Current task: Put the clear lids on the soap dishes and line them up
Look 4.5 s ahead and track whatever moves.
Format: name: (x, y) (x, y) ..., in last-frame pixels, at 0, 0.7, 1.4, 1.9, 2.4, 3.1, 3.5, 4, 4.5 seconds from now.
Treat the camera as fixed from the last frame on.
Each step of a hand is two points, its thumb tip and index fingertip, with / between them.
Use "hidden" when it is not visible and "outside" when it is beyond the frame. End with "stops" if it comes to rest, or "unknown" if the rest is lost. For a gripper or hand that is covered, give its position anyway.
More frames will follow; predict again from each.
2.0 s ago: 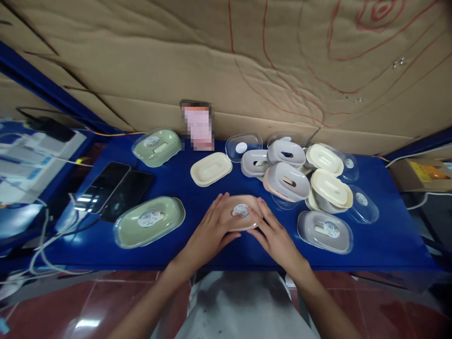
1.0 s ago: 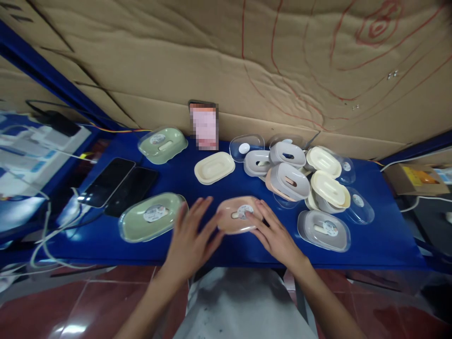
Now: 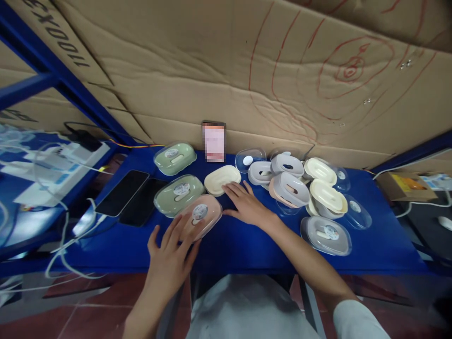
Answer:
cream soap dish base: (222, 180) (245, 221) hidden hidden hidden hidden hidden hidden hidden
gray slotted soap tray: (291, 189) (291, 187) (248, 232) (247, 232) (244, 230) (243, 234) stops
clear lid with sticker: (251, 160) (251, 160) (251, 160) (251, 160) (251, 160) (249, 226) (244, 232) (247, 232) (248, 233)
left hand: (195, 238)/(205, 220) (242, 244)/(251, 238) (234, 252)/(241, 234) (234, 252)/(243, 233) (237, 253)/(243, 237) (236, 253)/(233, 228) (238, 255)/(235, 226) stops
right hand: (225, 210)/(220, 187) (282, 196)/(283, 184) (245, 254)/(238, 241) (253, 253)/(237, 243) (252, 217)/(242, 207) (278, 219)/(277, 205) (267, 240)/(260, 220) (255, 254)/(248, 234) (254, 254)/(247, 237)

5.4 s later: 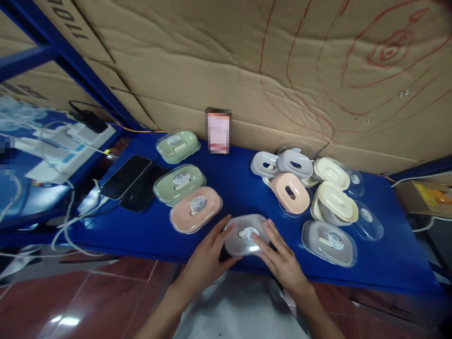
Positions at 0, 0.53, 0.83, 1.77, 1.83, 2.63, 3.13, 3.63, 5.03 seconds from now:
gray slotted soap tray: (246, 235) (247, 234) (247, 235) (172, 180) stops
clear lid with sticker: (247, 234) (247, 233) (248, 234) (172, 178) stops
pink slotted soap tray: (291, 193) (291, 193) (291, 193) (287, 189) (280, 188) (245, 223) (243, 223) (244, 223) (250, 230)
cream soap dish base: hidden hidden hidden hidden hidden (271, 178) (268, 175) (264, 230) hidden
left hand: (235, 253)/(234, 224) (236, 252)/(235, 223) (237, 254)/(234, 227) (190, 218)/(171, 200) (194, 223)/(179, 208) (242, 242)/(249, 233) (237, 242)/(247, 233) (237, 245)/(248, 236) (243, 246)/(248, 239)
right hand: (260, 251)/(253, 235) (260, 250)/(253, 234) (263, 254)/(265, 230) (280, 202)/(280, 187) (278, 207)/(272, 192) (269, 186)/(269, 174) (270, 186)/(266, 182) (290, 247)/(277, 231) (275, 224)/(278, 207)

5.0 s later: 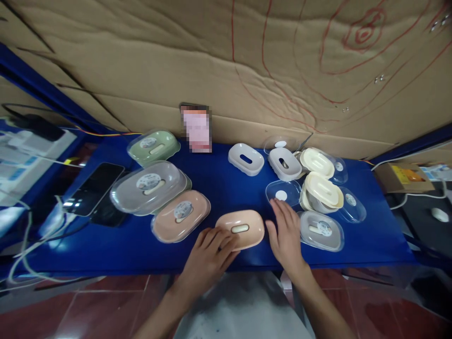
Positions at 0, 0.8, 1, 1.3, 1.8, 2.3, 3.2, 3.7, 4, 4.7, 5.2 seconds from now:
pink slotted soap tray: (240, 229) (237, 230) (236, 230) (237, 228) (236, 230) (236, 230) (220, 186) stops
clear lid with sticker: (283, 194) (238, 229) (236, 229) (239, 226) (238, 229) (237, 229) (221, 184) stops
gray slotted soap tray: (246, 159) (246, 159) (246, 159) (246, 159) (246, 159) (246, 159) (254, 171) (250, 226) (225, 227) (235, 226) (244, 230)
cream soap dish base: (323, 189) (323, 189) (323, 189) (323, 189) (323, 189) (323, 189) (323, 189) (320, 193) (317, 178) (247, 233) hidden
left hand: (235, 246)/(239, 238) (232, 249)/(228, 228) (232, 249)/(225, 230) (232, 248)/(229, 228) (228, 250)/(225, 233) (227, 248)/(224, 233) (229, 246)/(239, 236) (235, 245)/(248, 236) (218, 248)/(228, 239) (235, 248)/(240, 241) (237, 251)/(247, 239)
right hand: (265, 220)/(266, 202) (264, 230)/(257, 212) (255, 238)/(244, 220) (260, 234)/(249, 216) (249, 247)/(240, 231) (251, 245)/(240, 233) (254, 187)/(251, 179) (302, 205)/(296, 187) (314, 189)/(314, 183) (272, 242)/(273, 221) (274, 232)/(258, 220)

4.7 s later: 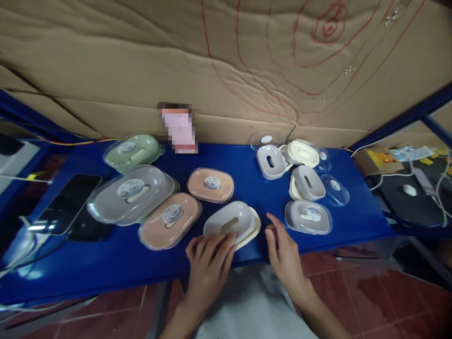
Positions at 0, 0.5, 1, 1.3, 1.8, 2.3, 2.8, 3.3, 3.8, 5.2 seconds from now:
gray slotted soap tray: (229, 223) (238, 226) (236, 229) (237, 232) (236, 237) (237, 240) (238, 242) (234, 241) (248, 211) (244, 162)
clear lid with sticker: (266, 140) (266, 140) (277, 137) (248, 210) (238, 234) (241, 237) (242, 238) (239, 239) (251, 209) (246, 159)
gray slotted soap tray: (271, 161) (271, 161) (271, 161) (271, 161) (271, 161) (271, 161) (271, 161) (271, 161) (271, 161) (234, 225)
left hand: (231, 245)/(236, 237) (234, 248)/(243, 235) (228, 248)/(237, 238) (229, 249)/(226, 224) (228, 253)/(224, 218) (230, 252)/(231, 218) (231, 251)/(237, 216) (236, 252)/(236, 215) (232, 242)/(232, 213) (220, 249)/(239, 238)
right hand: (267, 234)/(266, 214) (268, 224)/(251, 215) (274, 141)/(274, 139) (268, 209)/(248, 201) (249, 253)/(232, 245) (252, 252)/(235, 249) (258, 253)/(240, 247) (256, 255)/(240, 247) (257, 227)/(255, 211) (304, 159)/(304, 159)

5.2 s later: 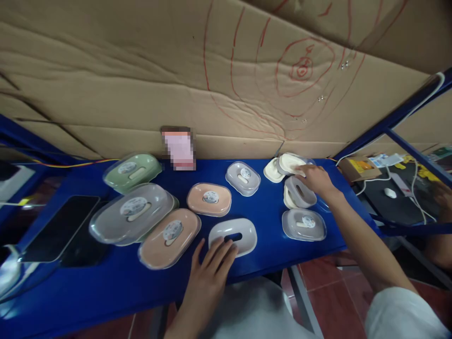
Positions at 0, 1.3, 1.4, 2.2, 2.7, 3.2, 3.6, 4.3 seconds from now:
gray slotted soap tray: (233, 237) (235, 236) (235, 235) (238, 239) (241, 241) (251, 203) (247, 189) (247, 189)
clear lid with sticker: hidden (307, 166) (309, 166) (240, 236) (241, 238) (253, 201) (249, 186) (249, 186)
gray slotted soap tray: hidden (288, 167) (288, 167) (288, 167) (288, 167) (288, 167) (288, 169) (251, 229)
left hand: (221, 262)/(239, 249) (229, 259)/(238, 247) (228, 259)/(236, 247) (228, 257)/(224, 235) (229, 259)/(226, 228) (241, 254)/(244, 230) (242, 261)/(252, 244) (240, 252)/(247, 238)
right hand: (294, 169)/(295, 170) (287, 186)/(283, 174) (293, 170)/(292, 159) (243, 264)/(235, 239) (247, 261)/(233, 243) (250, 216)/(246, 199) (273, 182)/(272, 171) (262, 215)/(255, 214)

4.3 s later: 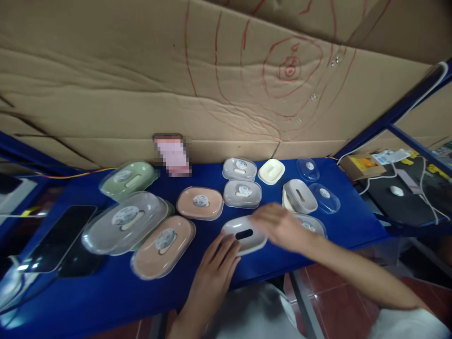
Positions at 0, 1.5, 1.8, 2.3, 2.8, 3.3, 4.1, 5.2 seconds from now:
gray slotted soap tray: (244, 234) (219, 241) (233, 229) (238, 221) (229, 228) (240, 226) (244, 236) (245, 233)
clear lid with sticker: (325, 198) (325, 198) (325, 198) (325, 198) (325, 198) (325, 198) (281, 222) (245, 230)
gray soap dish with clear lid: (309, 227) (309, 227) (309, 227) (309, 227) (301, 229) (281, 200) (266, 171) (266, 171)
left hand: (235, 259)/(242, 244) (212, 266)/(221, 255) (224, 253)/(233, 245) (229, 246)/(235, 237) (220, 251)/(227, 242) (230, 248)/(236, 241) (234, 256)/(237, 247) (235, 254)/(235, 231)
right hand: (257, 219)/(250, 218) (302, 196)/(296, 190) (258, 238)/(247, 223) (253, 236)/(239, 228) (285, 245)/(282, 226) (271, 209)/(281, 192) (292, 243)/(288, 228) (260, 248)/(249, 233)

